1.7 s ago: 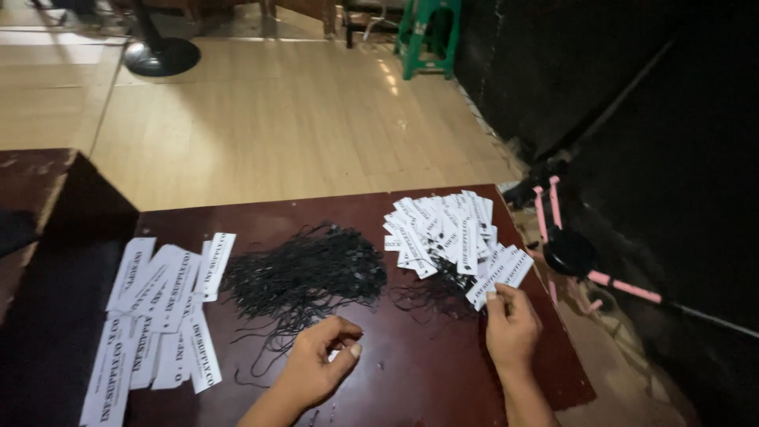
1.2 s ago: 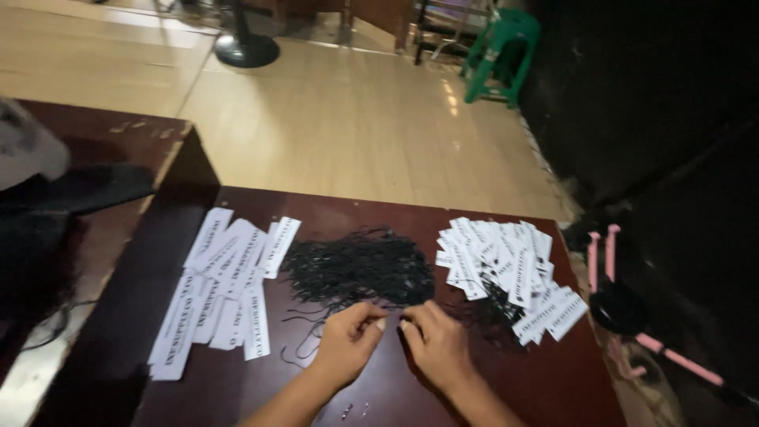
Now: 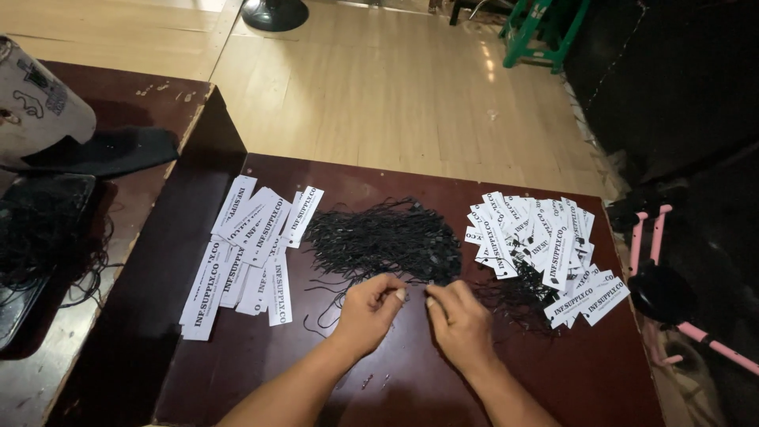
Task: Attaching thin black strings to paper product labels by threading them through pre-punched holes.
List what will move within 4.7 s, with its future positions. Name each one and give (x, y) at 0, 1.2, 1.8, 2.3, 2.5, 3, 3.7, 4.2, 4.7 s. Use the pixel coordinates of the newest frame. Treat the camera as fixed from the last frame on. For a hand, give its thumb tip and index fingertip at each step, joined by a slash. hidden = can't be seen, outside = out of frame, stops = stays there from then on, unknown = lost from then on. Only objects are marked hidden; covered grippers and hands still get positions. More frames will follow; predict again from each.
thin black string: (416, 286) (418, 306) (427, 299) (418, 306) (414, 310) (425, 302) (420, 314) (413, 328) (414, 331)
left hand: (401, 294)/(407, 294) (414, 314)/(417, 296) (407, 302)/(406, 301) (410, 305)/(405, 307) (411, 305)/(410, 305) (401, 296)/(401, 295) (408, 304)/(412, 294) (416, 315)/(422, 291) (416, 311)/(415, 309)
right hand: (432, 299)/(427, 286) (423, 308)/(431, 317) (451, 299)/(443, 295) (426, 313)/(424, 293) (415, 316)/(412, 292) (455, 299)/(443, 301) (435, 317)/(435, 305) (414, 322)/(416, 323) (418, 313)/(422, 320)

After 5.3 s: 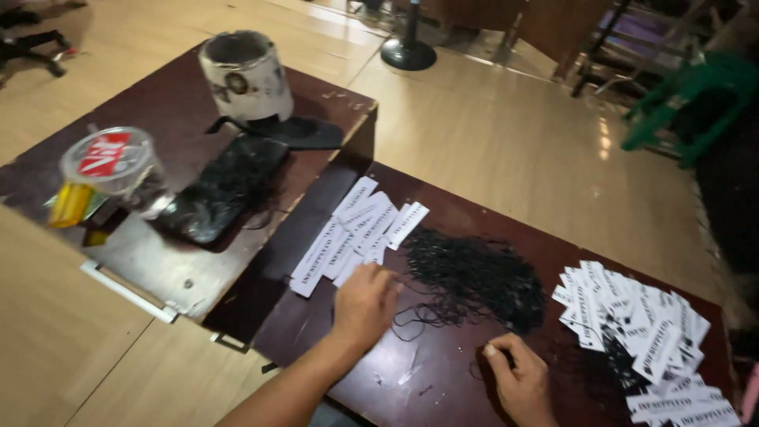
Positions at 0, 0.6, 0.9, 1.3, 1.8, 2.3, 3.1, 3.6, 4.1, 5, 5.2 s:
white printed paper label: hidden (347, 218) (350, 211) (434, 275) (486, 338) (477, 346) (472, 358) (470, 359) (471, 356) (479, 365) (476, 364)
thin black string: (477, 363) (474, 364) (474, 364) (481, 360) (488, 362) (492, 357) (495, 356) stops
left hand: (397, 285)/(391, 284) (361, 246)/(348, 236) (349, 236)/(347, 248) (407, 284)/(401, 279) (482, 313)/(474, 311) (489, 320)/(485, 321) (496, 336)/(499, 339) (499, 336)/(498, 342) (493, 324)/(497, 342) (493, 337)/(496, 340) (493, 334)/(498, 340)
right hand: (492, 348)/(490, 352) (488, 347)/(487, 356) (486, 348)/(486, 357) (497, 346)/(495, 352) (501, 350)/(498, 351) (502, 346)/(498, 355) (505, 343)/(501, 349) stops

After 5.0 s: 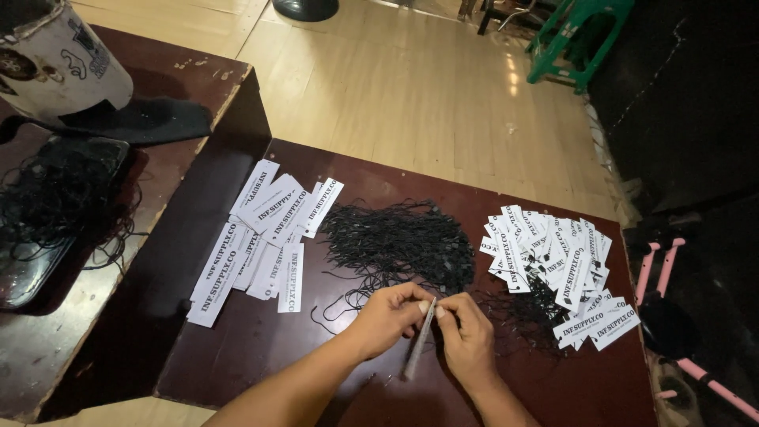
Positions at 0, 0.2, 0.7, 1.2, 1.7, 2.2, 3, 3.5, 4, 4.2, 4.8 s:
white printed paper label: (420, 338) (416, 337) (407, 335) (409, 344) (411, 348) (431, 285) (475, 264) (473, 264) (477, 265) (509, 267) (645, 319)
thin black string: (434, 320) (434, 320) (431, 324) (432, 318) (432, 317) (453, 319) (471, 307) (470, 307) (468, 308) (492, 311) (605, 356)
left hand: (429, 305)/(433, 307) (429, 303)/(435, 307) (427, 298)/(430, 311) (429, 308)/(422, 319) (422, 304)/(419, 315) (396, 269)/(390, 278) (400, 283)/(386, 294) (421, 307)/(404, 312) (428, 318)/(426, 303) (428, 314)/(427, 293) (424, 309)/(425, 296)
right hand: (441, 308)/(438, 312) (440, 308)/(438, 313) (437, 311)/(436, 319) (432, 318)/(432, 315) (437, 319)/(436, 317) (448, 312)/(449, 319) (479, 297)/(479, 302) (478, 296)/(477, 299) (479, 298)/(481, 302) (503, 300)/(502, 308) (619, 351)/(617, 351)

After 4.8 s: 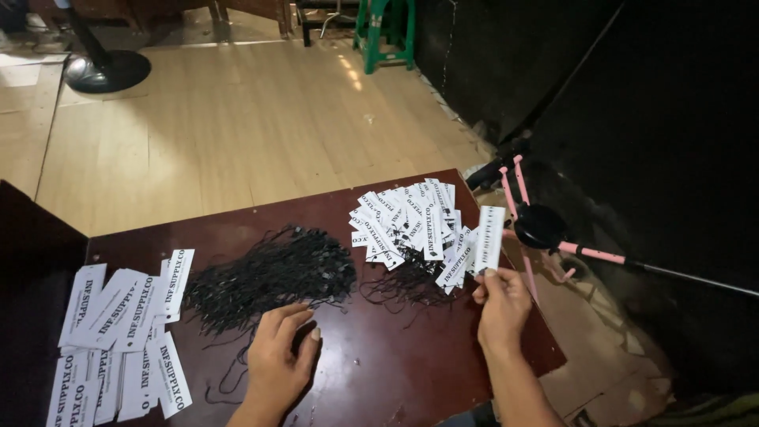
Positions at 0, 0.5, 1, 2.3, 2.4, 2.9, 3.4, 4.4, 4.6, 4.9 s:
white printed paper label: (489, 240) (481, 255) stops
thin black string: hidden hidden hidden (341, 316) (340, 322) (338, 317) (339, 304) (329, 320) (328, 309) (330, 336)
left hand: (314, 329)/(312, 316) (314, 329)/(314, 317) (312, 328)/(312, 320) (327, 335)/(327, 316) (333, 342)/(333, 313) (329, 326)/(323, 325) (287, 311)/(289, 310) (306, 321)/(303, 331) (313, 325)/(314, 316) (325, 334)/(321, 308)
right hand: (488, 273)/(487, 274) (478, 279)/(481, 276) (369, 312)/(366, 309) (354, 311)/(358, 314) (351, 318)/(352, 319) (351, 310)/(347, 305) (380, 294)/(371, 292) (350, 311)/(347, 318) (345, 319)/(338, 308) (332, 338)/(323, 328)

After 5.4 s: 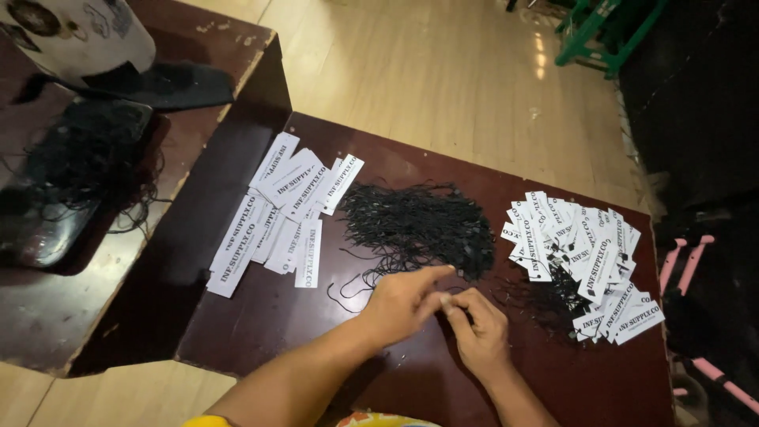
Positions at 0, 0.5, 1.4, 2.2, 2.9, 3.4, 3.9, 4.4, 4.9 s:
left hand: (441, 295)/(449, 271) (312, 249)/(286, 248) (321, 243)/(301, 232) (318, 261)/(302, 249) (300, 273)/(303, 256) (309, 267)/(299, 237) (318, 262)/(304, 229) (315, 260)/(308, 235) (303, 261)/(300, 236)

